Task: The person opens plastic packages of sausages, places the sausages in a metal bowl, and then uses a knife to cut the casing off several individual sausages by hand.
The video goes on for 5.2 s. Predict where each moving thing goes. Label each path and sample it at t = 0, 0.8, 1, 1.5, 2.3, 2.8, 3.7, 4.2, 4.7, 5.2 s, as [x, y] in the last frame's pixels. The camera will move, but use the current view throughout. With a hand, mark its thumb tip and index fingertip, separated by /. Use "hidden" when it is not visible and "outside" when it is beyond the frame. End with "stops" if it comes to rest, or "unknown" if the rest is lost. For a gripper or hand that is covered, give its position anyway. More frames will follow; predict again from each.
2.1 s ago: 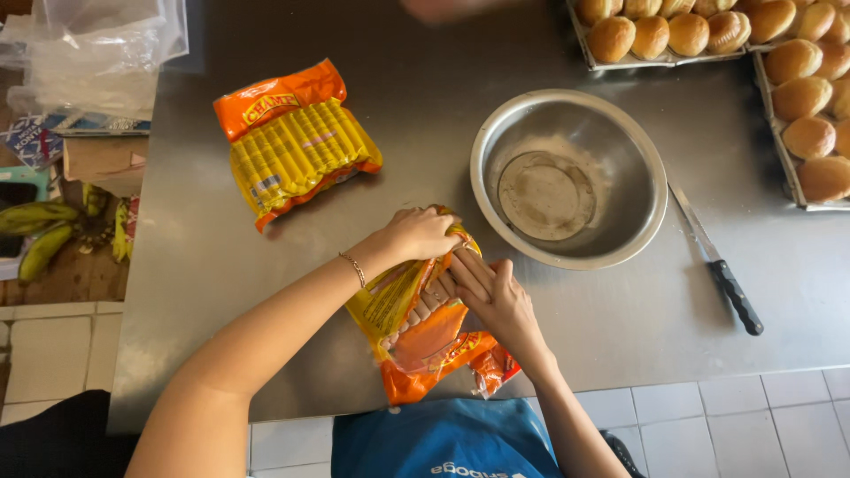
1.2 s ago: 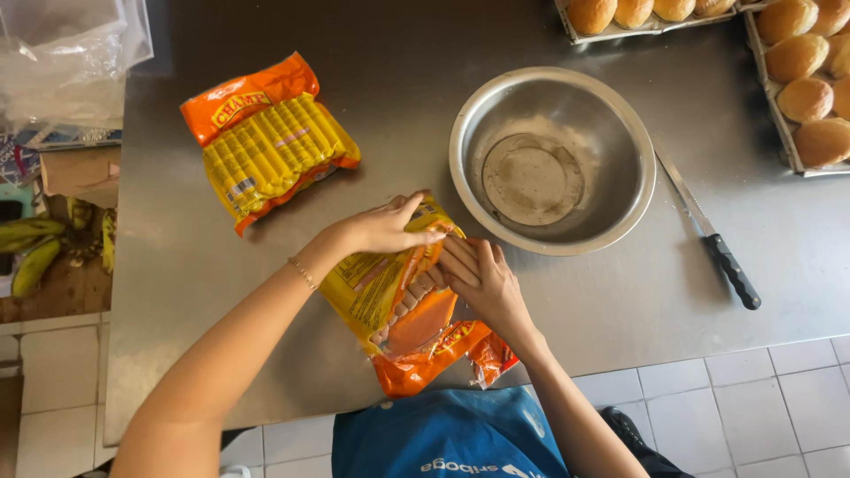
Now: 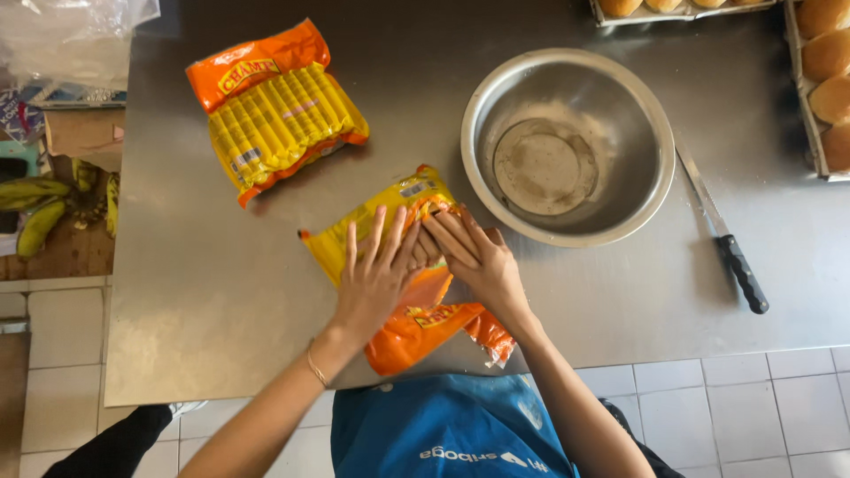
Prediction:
opened yellow and orange sausage package: [385, 263] [383, 221] stops
long serrated knife with black handle: [720, 228] [720, 228] [720, 228] [729, 215] [654, 213] [558, 230] [517, 239] [510, 224] [520, 224] [520, 207]
pinkish sausage: hidden [483, 265] [500, 281] [473, 265] [450, 262] [500, 238] [527, 265] [515, 255] [499, 238] [498, 234]
bunch of pinkish sausages: [449, 238] [510, 246] [521, 245] [501, 235] [528, 236] stops
left hand: [422, 266]/[420, 222] [465, 316]/[462, 289] [481, 283]/[490, 260] [540, 275]/[559, 251] [465, 314]/[483, 290] [511, 245]/[508, 227] [533, 270]/[537, 262] [527, 264]/[513, 249] [500, 237]/[503, 237] [499, 237]/[498, 236]
right hand: [448, 262]/[463, 208] [521, 273]/[514, 237] [643, 291]/[625, 267] [734, 271]/[750, 250] [659, 277]/[633, 258] [584, 283]/[560, 244] [589, 275]/[545, 240] [563, 263]/[526, 245] [551, 250]/[515, 223] [563, 250]/[520, 218]

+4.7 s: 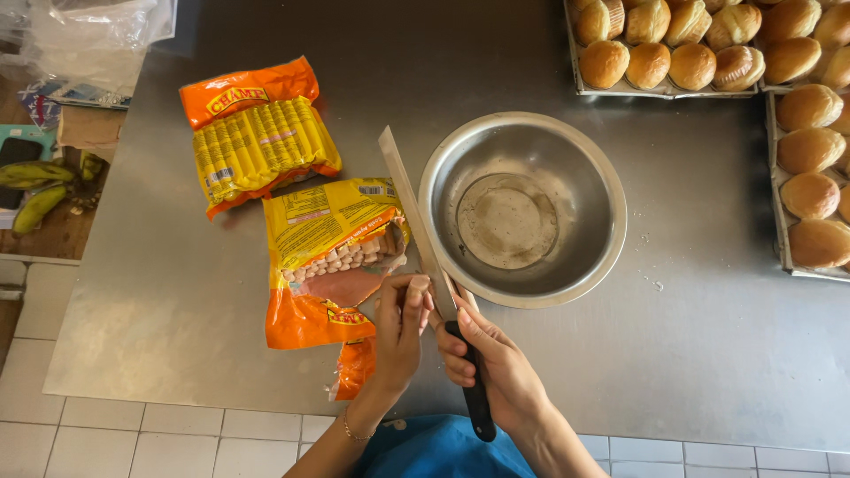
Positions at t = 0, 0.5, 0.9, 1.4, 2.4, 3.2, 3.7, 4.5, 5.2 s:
long serrated knife with black handle: [440, 281] [434, 266] [432, 272] [429, 288] [467, 282] [545, 278] [595, 285] [661, 294] [620, 318]
pinkish sausage: [417, 292] [411, 290] [413, 296] [410, 287] [401, 270] [332, 235] [359, 189] [498, 214] [498, 214]
left hand: [415, 292]/[425, 291] [409, 293]/[415, 290] [418, 301]/[410, 284] [410, 290]/[412, 278] [401, 250]/[409, 253] [273, 221]/[295, 204] [354, 169]/[354, 158] [417, 257]/[407, 249] [323, 295]/[350, 276]
right hand: [459, 313]/[437, 280] [461, 317]/[436, 277] [453, 319]/[428, 288] [447, 312]/[428, 277] [487, 320]/[458, 303] [546, 342]/[525, 309] unknown

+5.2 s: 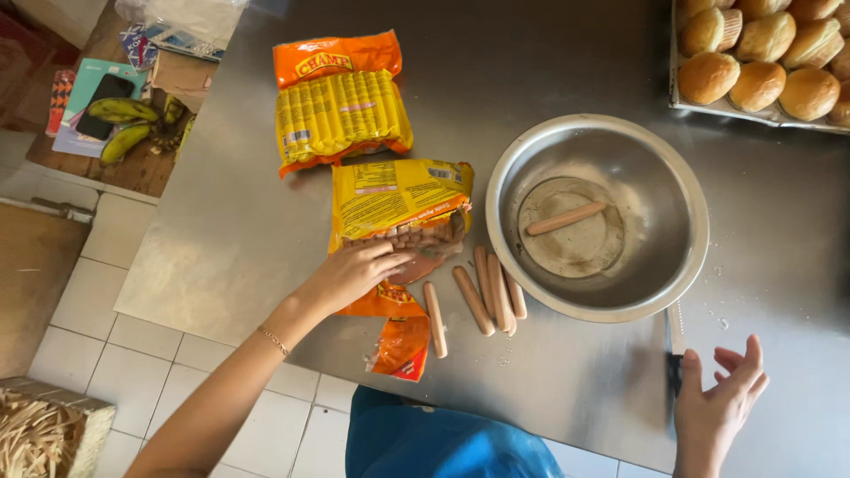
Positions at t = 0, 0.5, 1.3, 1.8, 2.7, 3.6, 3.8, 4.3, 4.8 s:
pinkish sausage: [434, 320] [432, 313] [486, 297] [503, 297] [490, 323] [497, 312] [495, 309] [490, 303] [486, 308]
left hand: [380, 267]/[409, 253] [368, 255]/[391, 252] [424, 269]/[434, 240] [497, 307]/[490, 293] [493, 338]/[497, 304] [487, 320]/[493, 304] [497, 316]/[494, 301] [494, 308]/[489, 304] [489, 308]/[486, 315]
right hand: [690, 357]/[749, 338] [444, 337]/[447, 326] [498, 330]/[492, 314] [518, 302]/[514, 301] [524, 319]/[519, 317] [518, 316]/[512, 309] [518, 310]/[510, 305] [511, 300]/[501, 296] [508, 313]/[499, 301]

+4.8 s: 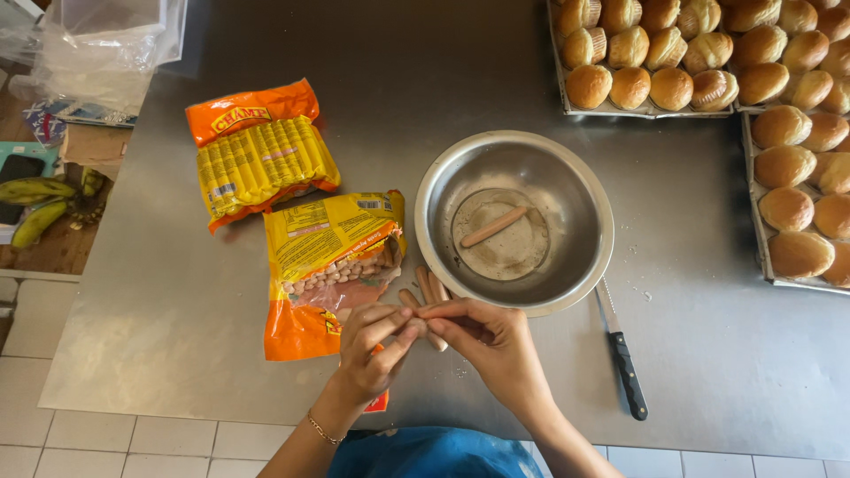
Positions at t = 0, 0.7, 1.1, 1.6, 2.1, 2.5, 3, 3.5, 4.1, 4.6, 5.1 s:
pinkish sausage: [410, 325] [413, 305] [414, 305] [419, 311] [424, 305] [432, 285] [412, 282] [473, 222] [508, 242] stops
left hand: [419, 325]/[412, 332] [420, 314]/[414, 294] [415, 317]/[413, 294] [428, 319]/[430, 302] [434, 318]/[428, 287] [424, 287]/[439, 269] [398, 251]/[418, 257] [492, 194]/[492, 194] [331, 306]/[333, 301] [342, 319]/[340, 305] [370, 312]/[360, 289]
right hand: [429, 326]/[421, 317] [438, 307]/[430, 305] [446, 302]/[436, 311] [447, 309]/[446, 308] [458, 294]/[462, 296] [464, 297]/[458, 293] [469, 336]/[450, 334] [525, 382]/[506, 384] [391, 289]/[378, 285] [362, 298]/[363, 301] [387, 307]/[404, 287]

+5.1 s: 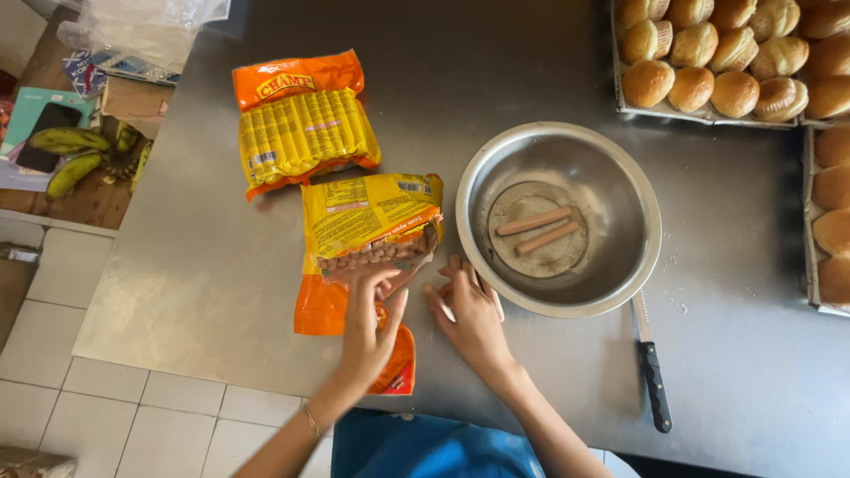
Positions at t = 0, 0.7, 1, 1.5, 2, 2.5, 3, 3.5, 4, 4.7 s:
pinkish sausage: hidden [466, 310] [478, 302] [486, 303] [488, 311] [489, 310] [484, 307] [485, 309] [476, 302] [486, 305]
left hand: [407, 298]/[398, 274] [466, 322]/[466, 299] [472, 314]/[482, 293] [472, 315]/[475, 297] [489, 319]/[493, 297] [495, 316]/[495, 293] [478, 310]/[484, 299] [490, 315]/[484, 304] [468, 296]/[471, 285] [486, 302]/[490, 302]
right hand: [424, 295]/[442, 277] [502, 296]/[505, 300] [521, 287]/[521, 284] [520, 290]/[518, 297] [516, 299]/[517, 293] [504, 309]/[502, 306] [501, 303]/[495, 298] [498, 309]/[494, 307] [489, 300]/[483, 298] [498, 310]/[505, 303]

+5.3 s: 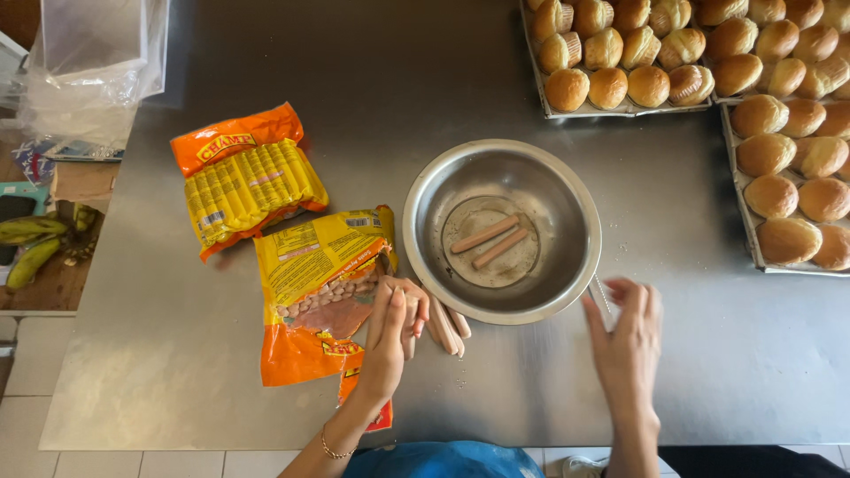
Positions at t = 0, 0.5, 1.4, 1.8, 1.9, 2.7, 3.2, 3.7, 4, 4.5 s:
long serrated knife with black handle: [607, 319] [646, 313] [448, 316] [435, 317] [431, 308] [452, 298] [424, 323] [441, 302] [464, 284] [465, 296]
pinkish sausage: [402, 313] [419, 317] [425, 326] [421, 328] [420, 322] [419, 327] [414, 332] [434, 327] [430, 315] [410, 308]
left hand: [403, 294]/[413, 315] [425, 322]/[439, 305] [435, 335]/[432, 322] [435, 334]/[423, 334] [431, 323]/[423, 326] [428, 340]/[418, 325] [433, 347]/[432, 323] [437, 323]/[434, 318] [436, 325]/[433, 308] [418, 295]/[430, 284]
right hand: [579, 306]/[615, 290] [631, 352]/[634, 331] [484, 350]/[450, 312] [464, 353]/[444, 310] [462, 348]/[443, 306] [483, 352]/[448, 310] [470, 364]/[445, 316] [464, 340]/[447, 301] [488, 322]/[457, 288] [486, 336]/[451, 309]

